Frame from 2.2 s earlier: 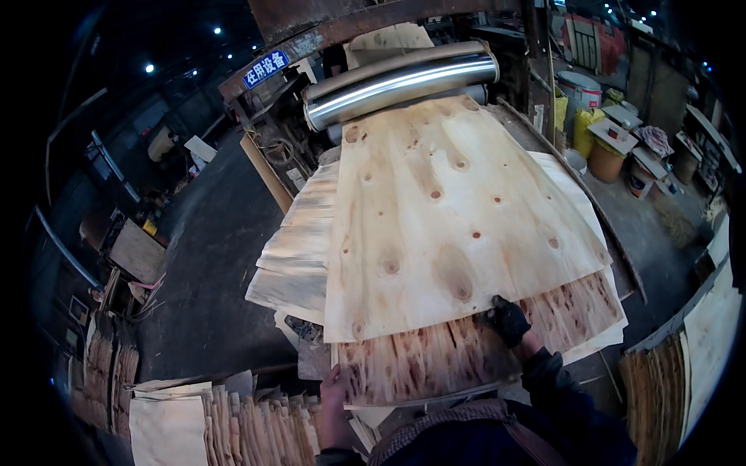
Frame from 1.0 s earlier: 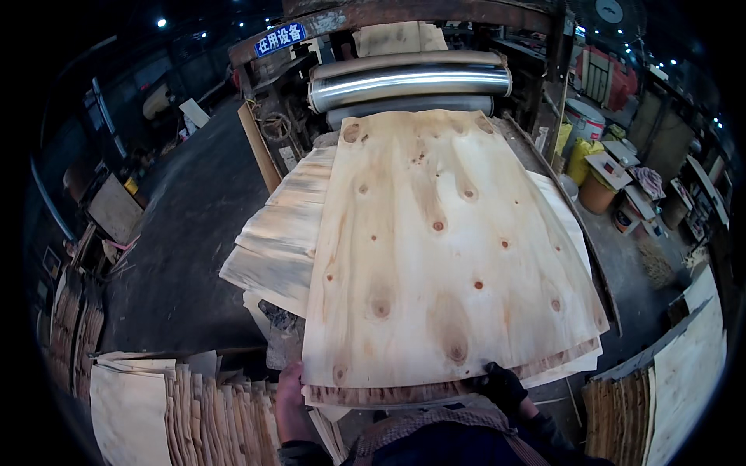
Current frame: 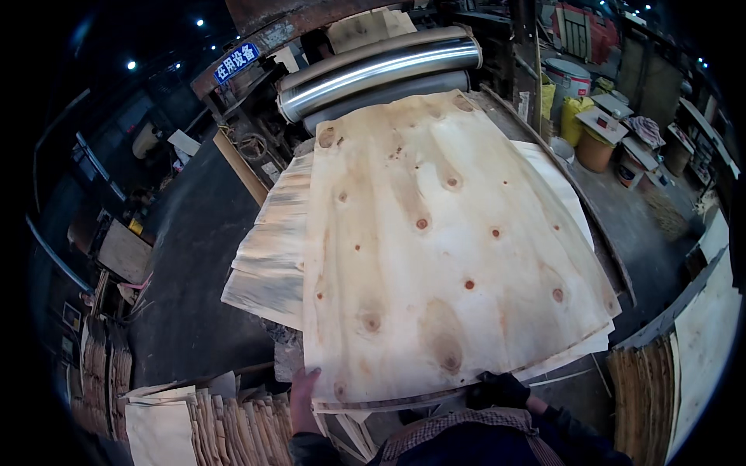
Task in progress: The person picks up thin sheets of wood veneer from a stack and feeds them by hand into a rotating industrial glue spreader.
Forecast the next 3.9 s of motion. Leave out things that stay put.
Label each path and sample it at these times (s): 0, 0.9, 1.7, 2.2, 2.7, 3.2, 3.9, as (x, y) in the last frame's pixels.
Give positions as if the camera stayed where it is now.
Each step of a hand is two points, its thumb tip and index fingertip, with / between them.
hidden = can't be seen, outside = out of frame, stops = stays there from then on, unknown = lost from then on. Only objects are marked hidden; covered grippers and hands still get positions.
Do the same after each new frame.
pale veneer sheet with round knots: (434, 235) (512, 269) stops
left hand: (318, 370)/(317, 365) (450, 335)/(440, 316) unknown
right hand: (483, 376)/(473, 383) (542, 457)/(536, 450) unknown

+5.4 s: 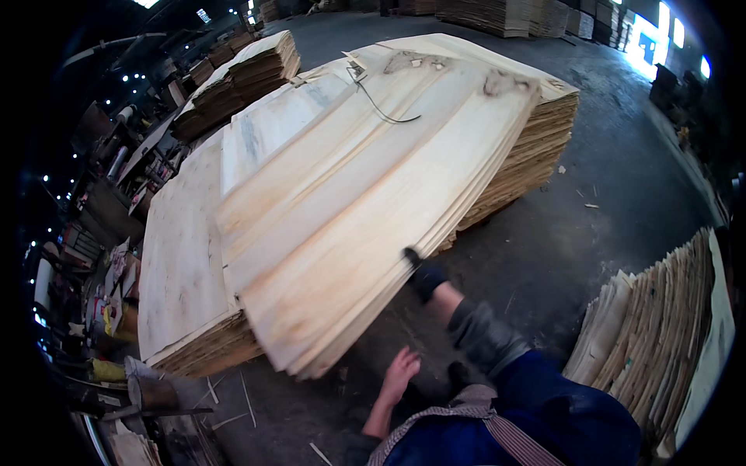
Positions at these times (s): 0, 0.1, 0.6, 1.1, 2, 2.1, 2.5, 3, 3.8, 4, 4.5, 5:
bundle of streaked veneer sheets: (373, 192) (365, 207) (361, 241) (369, 237) (328, 194) (314, 203) (285, 217) (217, 243) hidden hidden hidden outside
left hand: (412, 364)/(406, 350) (403, 348)/(400, 332) (326, 374)/(319, 369) (404, 343)/(403, 328) (316, 350)/(312, 355) (316, 345)/(314, 350) (288, 300)/(272, 309) (203, 374)/(194, 376) unknown
right hand: (405, 253)/(403, 256) (352, 312)/(362, 306) (488, 193)/(500, 163) (533, 177)/(523, 189) (447, 95)/(445, 97) (447, 107)/(444, 113) (403, 144)/(400, 150) (346, 177)/(339, 183) (108, 360)/(107, 358) (93, 408)/(90, 406) (93, 410)/(93, 412) (99, 377)/(101, 369)

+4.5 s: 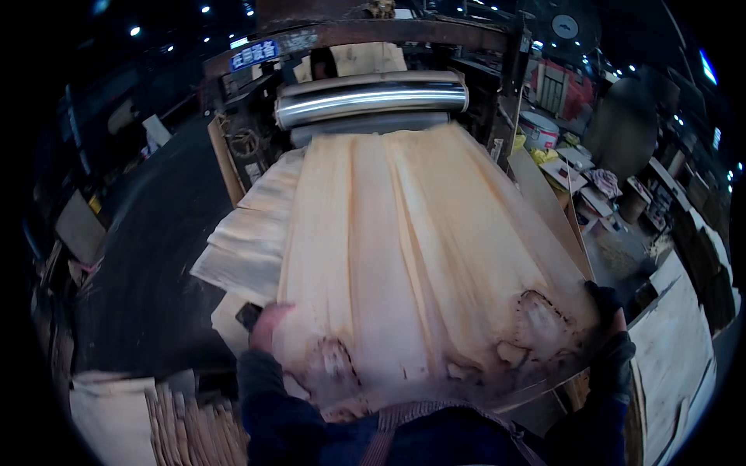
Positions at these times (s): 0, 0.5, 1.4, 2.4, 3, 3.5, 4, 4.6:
bundle of streaked veneer sheets: (420, 250) (418, 258) (395, 348) stops
narrow veneer piece with knotted end: hidden (595, 240) (557, 268) (344, 294) (346, 215) (346, 165) (346, 165) hidden
wide veneer piece with knotted end: hidden (582, 255) (626, 424) (432, 312) (445, 199) (424, 177) (405, 152) (405, 152)
streaked veneer sheet with knot holes: hidden hidden hidden hidden hidden hidden (384, 269) (392, 310)
left hand: (291, 308)/(290, 304) (279, 310)/(274, 302) (480, 327)/(473, 313) (311, 402)/(310, 394) (321, 275)/(321, 274) (302, 254)/(293, 242) (284, 384)/(267, 371) (256, 365)/(256, 341)
right hand: (600, 300)/(593, 293) (622, 316)/(627, 319) (552, 397)/(546, 390) (487, 385)/(488, 368) (510, 291)/(506, 279) (476, 274)/(475, 264) (451, 234)/(445, 233) (456, 415)/(438, 423)

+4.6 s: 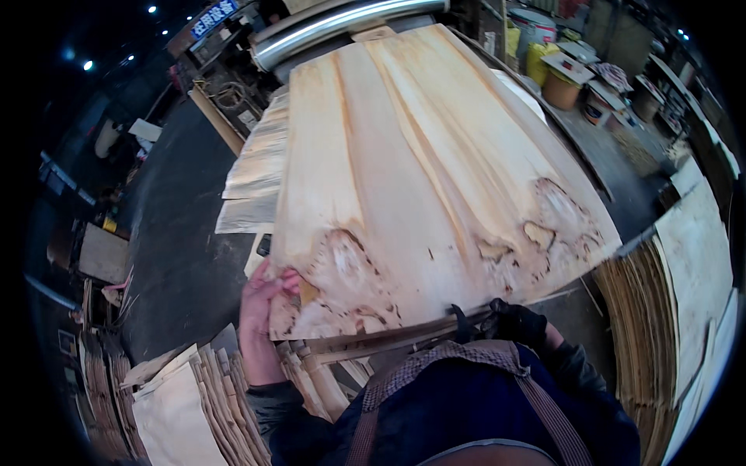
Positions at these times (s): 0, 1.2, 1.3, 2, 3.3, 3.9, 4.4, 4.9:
streaked veneer sheet with knot holes: (408, 186) (388, 98) (389, 97) (374, 58) hidden hidden hidden hidden
streaked veneer sheet with split edge: hidden (406, 252) (406, 252) (405, 206) (415, 182) (404, 200) (375, 248) (338, 216)
left hand: (281, 282)/(277, 258) (331, 325)/(305, 317) (331, 325)/(305, 317) (307, 321)/(301, 305) (305, 247)/(317, 247) (526, 373)/(539, 347) (320, 396)/(311, 371) (374, 294)/(371, 265)
right hand: (497, 301)/(480, 314) (441, 154)/(438, 142) (438, 151)/(436, 140) (458, 274)/(441, 270) (515, 265)/(504, 259) (551, 233)/(540, 229) (541, 166)/(514, 154) (401, 221)/(425, 182)

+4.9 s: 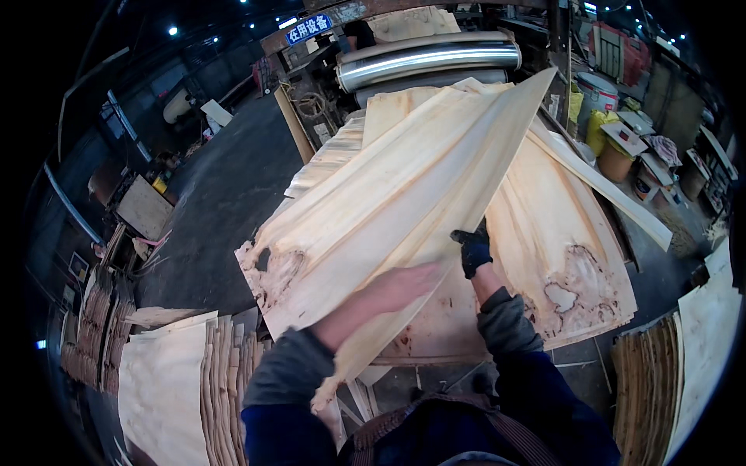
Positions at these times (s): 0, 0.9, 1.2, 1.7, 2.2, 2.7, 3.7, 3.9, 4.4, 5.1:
streaked veneer sheet with split edge: (396, 216) (442, 177) (454, 182) (425, 158) (421, 116) (421, 116) hidden hidden hidden hidden
long thin veneer strip: (583, 169) (575, 167) (569, 167) (580, 183) (569, 206) (536, 215) (458, 112) hidden hidden hidden
streaked veneer sheet with knot holes: (530, 250) (530, 250) (530, 250) (530, 250) (530, 250) (530, 250) (463, 175) (456, 195) (465, 220) (461, 137)
left hand: (411, 289)/(415, 264) (398, 290)/(379, 273) (409, 310)/(388, 292) (417, 241)/(413, 235) (451, 175)/(451, 172) (355, 286)/(343, 272) (321, 294)/(326, 288) (329, 292)/(332, 280) (322, 264)/(326, 247) (349, 322)/(330, 304)
right hand: (450, 233)/(477, 205) (569, 164)/(577, 161) (656, 229)/(670, 229) (667, 271)/(665, 267) (630, 353)/(627, 348) (576, 362)/(574, 357) (469, 163)/(466, 162) (492, 230)/(481, 227) (550, 336)/(527, 332) (493, 198)/(489, 195)

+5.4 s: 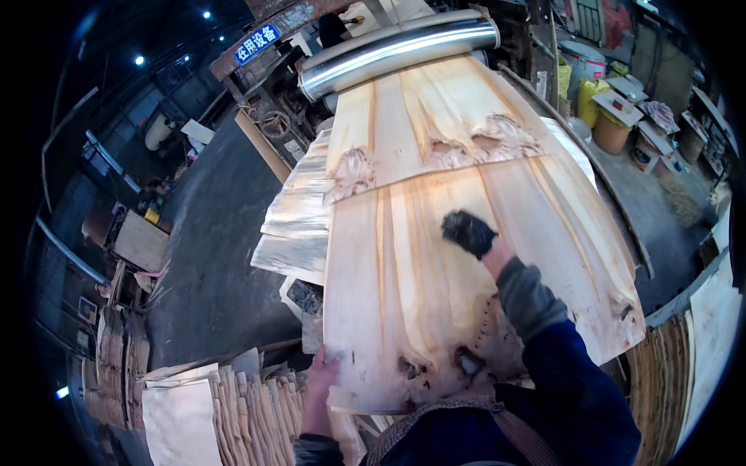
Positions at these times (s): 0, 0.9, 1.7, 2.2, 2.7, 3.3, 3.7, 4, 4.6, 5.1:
streaked veneer sheet with ragged end: (449, 280) (434, 233) (423, 118) (423, 118) hidden hidden hidden hidden hidden hidden
pale veneer sheet with oval hole: hidden hidden (441, 274) (421, 268) (437, 211) (381, 97) (381, 97) (381, 97) hidden hidden
veneer sheet with orange and grey stripes: hidden hidden hidden hidden (451, 356) (451, 356) (450, 257) (444, 255) (450, 203) (433, 144)
left hand: (336, 360)/(323, 346) (295, 327)/(293, 307) (327, 365)/(323, 348) (293, 352)/(286, 318) (314, 329)/(308, 317) (338, 357)/(335, 345) (327, 355)/(326, 329) (296, 342)/(288, 311) (319, 319)/(311, 306) (340, 352)/(330, 337)
right hand: (457, 218)/(454, 216) (513, 351)/(522, 335) (455, 234)/(445, 229) (535, 376)/(510, 383) (511, 289)/(502, 283) (459, 223)/(451, 222) (501, 374)/(486, 372) (524, 387)/(510, 399) (520, 305)/(513, 309) (465, 202)/(462, 202)

